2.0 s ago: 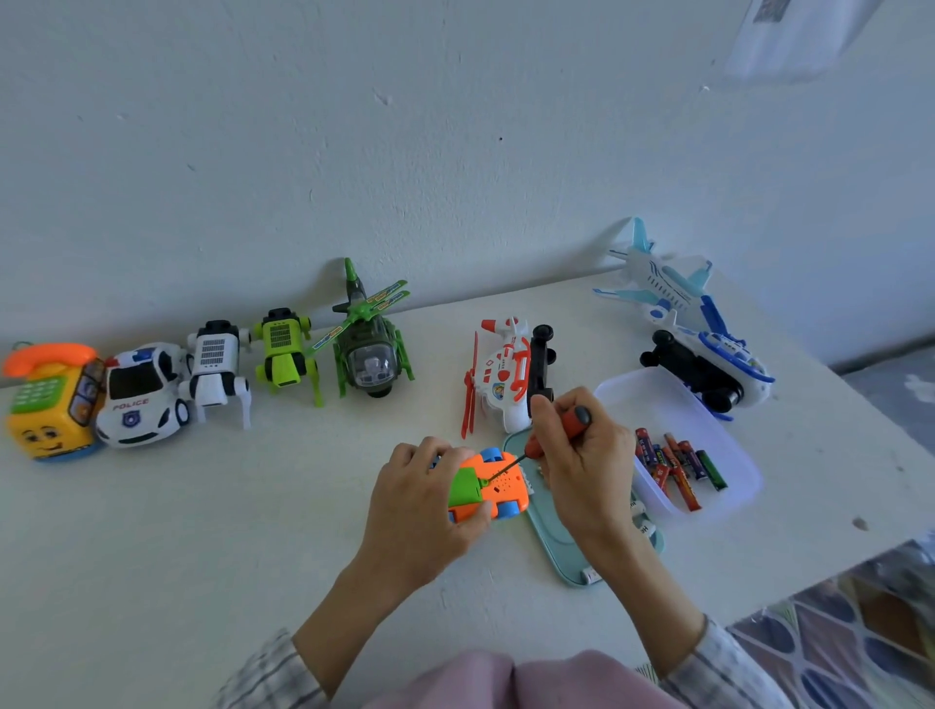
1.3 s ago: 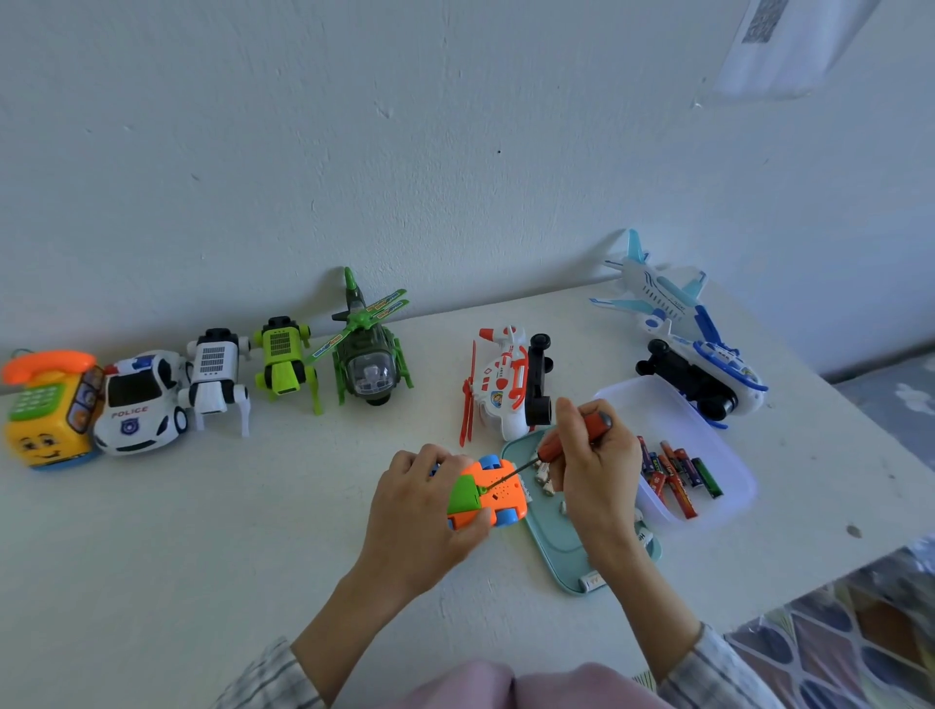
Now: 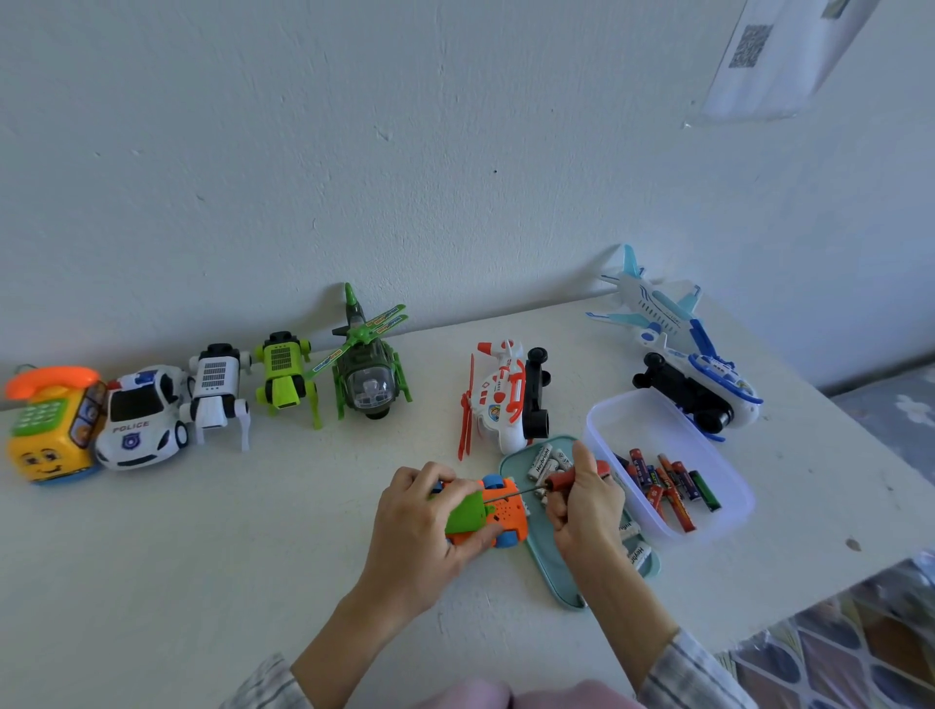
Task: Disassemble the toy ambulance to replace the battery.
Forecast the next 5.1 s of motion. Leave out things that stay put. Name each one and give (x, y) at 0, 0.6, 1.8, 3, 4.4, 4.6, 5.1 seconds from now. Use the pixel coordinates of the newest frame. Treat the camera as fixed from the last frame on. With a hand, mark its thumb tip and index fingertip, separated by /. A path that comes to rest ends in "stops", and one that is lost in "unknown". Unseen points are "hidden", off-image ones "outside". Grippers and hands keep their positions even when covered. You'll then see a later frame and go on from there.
green and orange toy phone car: (488, 513) (490, 517) (461, 515) (483, 491) (461, 501) (458, 525) (465, 541)
red-handled screwdriver: (558, 481) (517, 460) (514, 482) (587, 423) (664, 435) (661, 456) (511, 479)
green battery cover: (466, 513) (471, 515) (323, 540) stops
left hand: (500, 520)/(479, 485) (472, 481)/(475, 488) (474, 564)/(449, 464) (492, 542)/(457, 449) (469, 553)/(440, 462) (456, 576)/(442, 479) (440, 569)/(461, 476)
right hand: (575, 447)/(569, 475) (483, 470)/(499, 476) (479, 486)/(493, 484) (529, 385)/(585, 411) (640, 448)/(661, 453) (643, 468)/(666, 478) (474, 487)/(507, 493)

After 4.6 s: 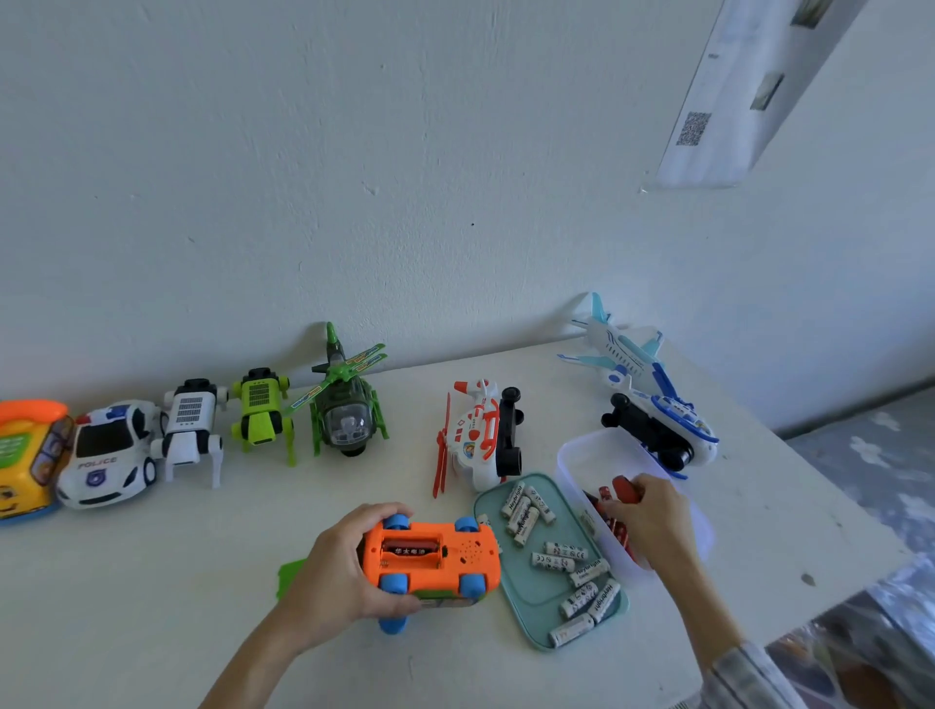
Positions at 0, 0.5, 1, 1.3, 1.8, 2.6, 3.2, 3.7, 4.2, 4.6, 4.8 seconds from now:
green and orange toy phone car: (431, 561) (437, 579) (441, 569) (443, 568) (444, 567) (444, 569) (446, 571) (447, 580) (437, 576) (453, 601) (440, 612)
red-handled screwdriver: (627, 493) (483, 514) (500, 498) (499, 475) (477, 464) (467, 424) (441, 420) (441, 516) (613, 468) (566, 463) (463, 524)
red and black battery: (411, 548) (411, 548) (411, 548) (411, 548) (411, 548) (411, 548) (424, 537) (434, 553) hidden hidden hidden
left hand: (428, 615)/(416, 515) (412, 609)/(436, 512) (463, 603)/(423, 495) (464, 596)/(426, 499) (465, 593)/(427, 499) (463, 585)/(422, 492) (466, 589)/(426, 493) (466, 592)/(431, 494) (441, 607)/(418, 498) (418, 574)/(463, 502) (410, 615)/(430, 538)
right hand: (610, 504)/(632, 514) (447, 523)/(480, 528) (466, 485)/(487, 512) (479, 442)/(495, 473) (449, 439)/(472, 467) (454, 387)/(469, 419) (428, 390)/(440, 411) (421, 520)/(435, 526) (605, 490)/(625, 504) (559, 483)/(559, 461) (474, 535)/(457, 515)

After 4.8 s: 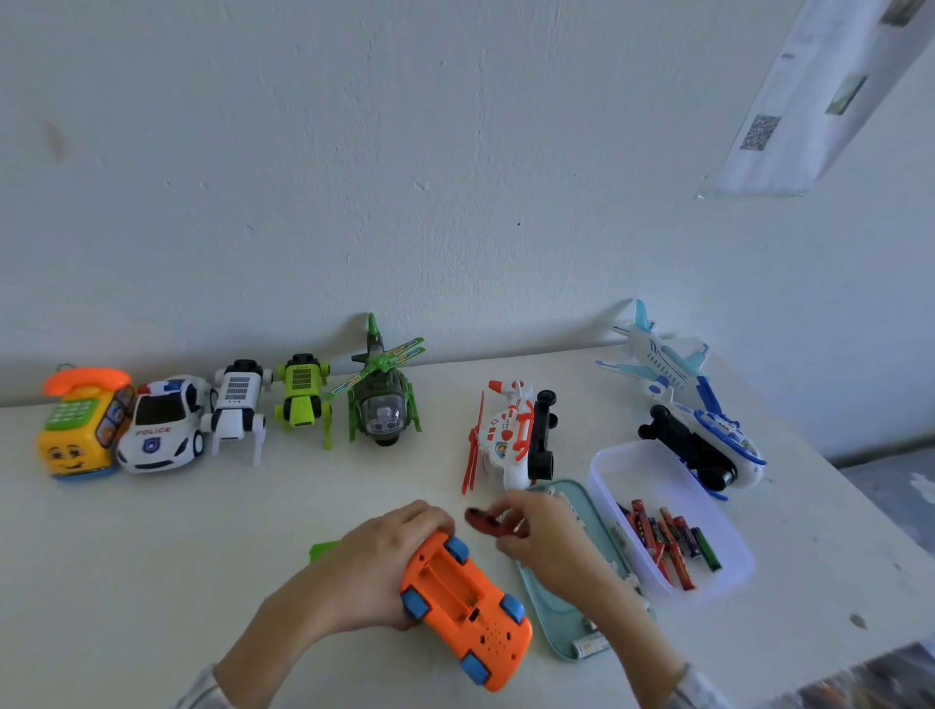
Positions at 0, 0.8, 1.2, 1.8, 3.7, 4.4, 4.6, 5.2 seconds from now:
green and orange toy phone car: (465, 608) (456, 571) (456, 570) (456, 568) (443, 559) (460, 558) (461, 556) (447, 556)
red-handled screwdriver: (492, 523) (469, 527) (457, 528) (457, 528) hidden hidden hidden hidden
white battery: (516, 533) (518, 524) (516, 516) (517, 508) (439, 543) (447, 544) stops
white battery: hidden hidden hidden hidden hidden (594, 494) (540, 504) (450, 556)
left hand: (435, 607)/(459, 534) (429, 617)/(434, 530) (434, 616)/(433, 530) (435, 612)/(432, 529) (441, 614)/(440, 527) (445, 612)/(439, 522) (443, 612)/(440, 523) (455, 607)/(440, 520)
right hand: (502, 535)/(486, 514) (506, 531)/(514, 518) (519, 529)/(506, 501) (521, 523)/(512, 497) (450, 540)/(442, 544) (590, 489)/(583, 475) (560, 489)/(554, 486) (469, 538)/(483, 565)

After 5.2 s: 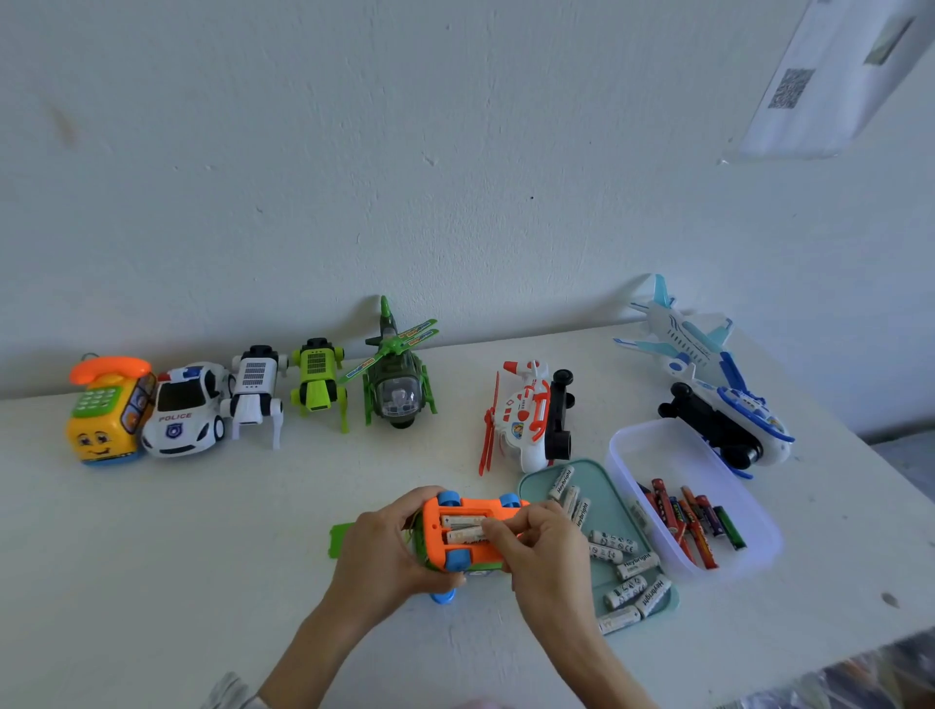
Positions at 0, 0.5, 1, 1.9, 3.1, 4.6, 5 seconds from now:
green and orange toy phone car: (465, 535) (466, 537) (465, 539) (462, 543) (456, 544) (470, 431) (459, 400)
green battery cover: (340, 539) (340, 539) (358, 538) (467, 523) (461, 534) hidden hidden
white and red toy helicopter: (529, 415) (529, 415) (529, 415) (529, 415) (529, 415) (529, 415) (531, 393)
left hand: (473, 585)/(457, 501) (474, 585)/(456, 501) (368, 575)/(366, 497) (485, 548)/(479, 483) (464, 588)/(451, 488) (479, 470)/(467, 407) (466, 401)/(468, 379)
right hand: (486, 518)/(500, 544) (474, 523)/(490, 573) (494, 522)/(500, 554) (480, 557)/(472, 537) (487, 556)/(461, 541) (461, 432)/(473, 396) (490, 419)/(512, 392)

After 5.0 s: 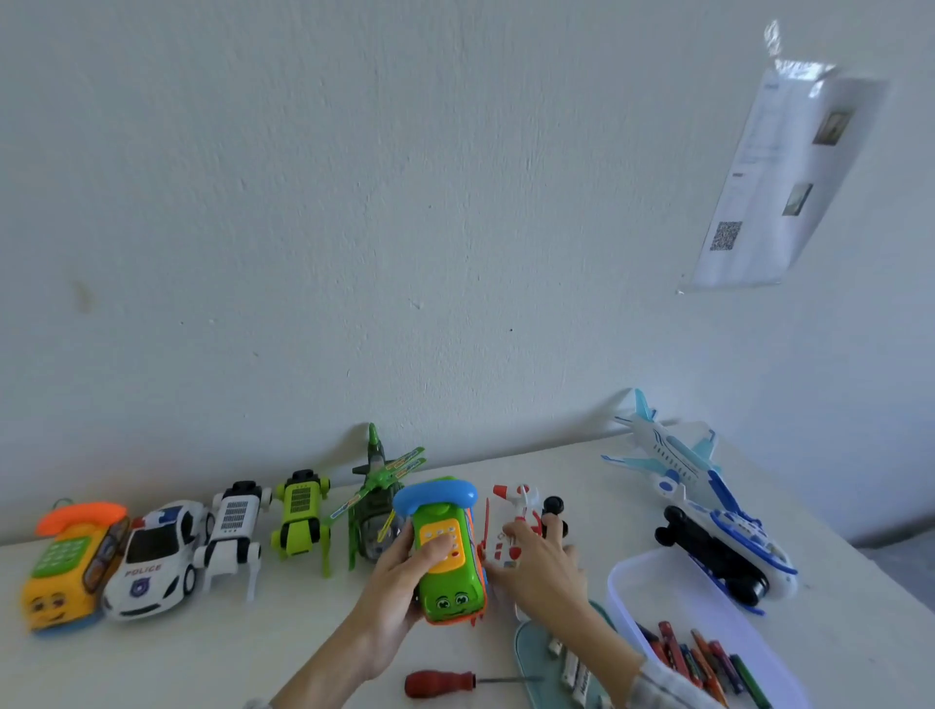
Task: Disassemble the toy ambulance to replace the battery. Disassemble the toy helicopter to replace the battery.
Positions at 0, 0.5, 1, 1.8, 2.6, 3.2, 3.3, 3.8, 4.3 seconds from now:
green and orange toy phone car: (446, 553) (458, 496) stops
white and red toy helicopter: (522, 526) (540, 511) (544, 514) (560, 525) (425, 620) (393, 658) (372, 675) (380, 686) (343, 681)
left hand: (453, 550)/(456, 520) (467, 479)/(447, 476) (460, 485)/(438, 485) (487, 557)/(475, 470) (407, 620)/(412, 542) (364, 680)/(276, 546) (347, 708)/(347, 577) (389, 682)/(378, 642) (324, 698)/(303, 664)
right hand: (480, 560)/(502, 525) (507, 548)/(532, 503) (511, 548)/(540, 502) (541, 529)/(568, 493) (458, 597)/(463, 573) (433, 696)/(426, 648) (422, 708)/(409, 653) (402, 703)/(379, 634) (438, 699)/(440, 656)

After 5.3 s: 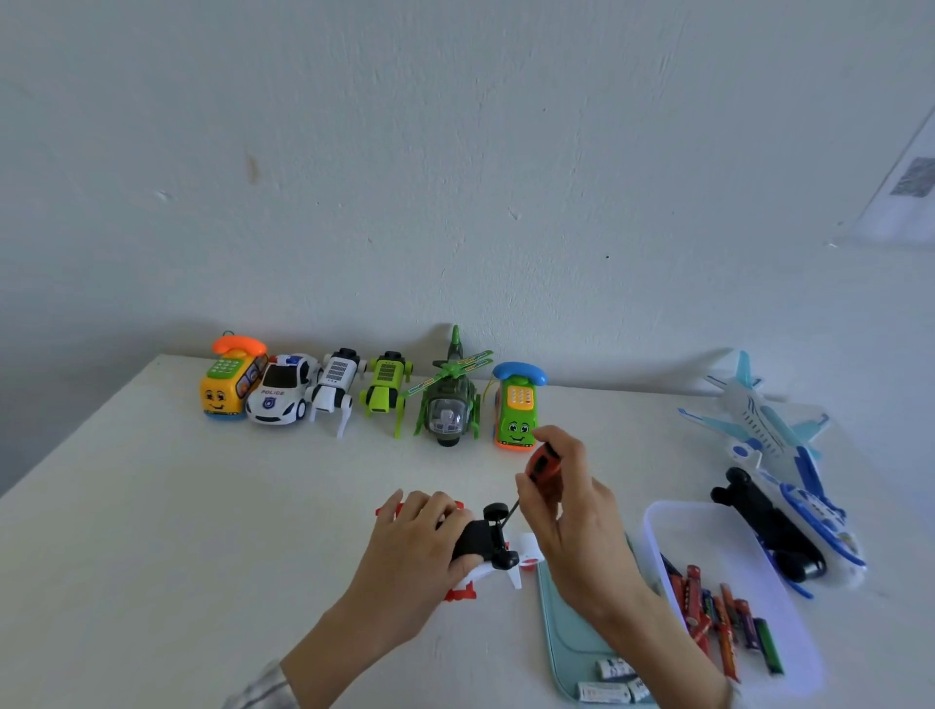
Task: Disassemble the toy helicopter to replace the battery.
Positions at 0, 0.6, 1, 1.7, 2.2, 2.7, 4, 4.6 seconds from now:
red-handled screwdriver: (542, 466) (563, 457) (570, 502) (521, 470) (575, 501) (498, 523) (494, 440) (421, 449)
white and red toy helicopter: (475, 547) (477, 542) (466, 535) (456, 547) (463, 543) (448, 545) (470, 539) (465, 542)
white battery with black lettering: hidden hidden (467, 525) (467, 525) (467, 525) (463, 529) (671, 538) hidden
left hand: (471, 551)/(461, 533) (476, 541)/(463, 526) (459, 518)/(456, 496) (474, 567)/(452, 501) (481, 563)/(457, 510) (485, 564)/(458, 507) (484, 567)/(452, 525) (481, 561)/(444, 528)
right hand: (517, 479)/(524, 440) (545, 460)/(560, 432) (570, 497)/(585, 483) (499, 474)/(502, 433) (573, 498)/(577, 498) (477, 516)/(493, 529) (476, 421)/(491, 441) (393, 450)/(423, 459)

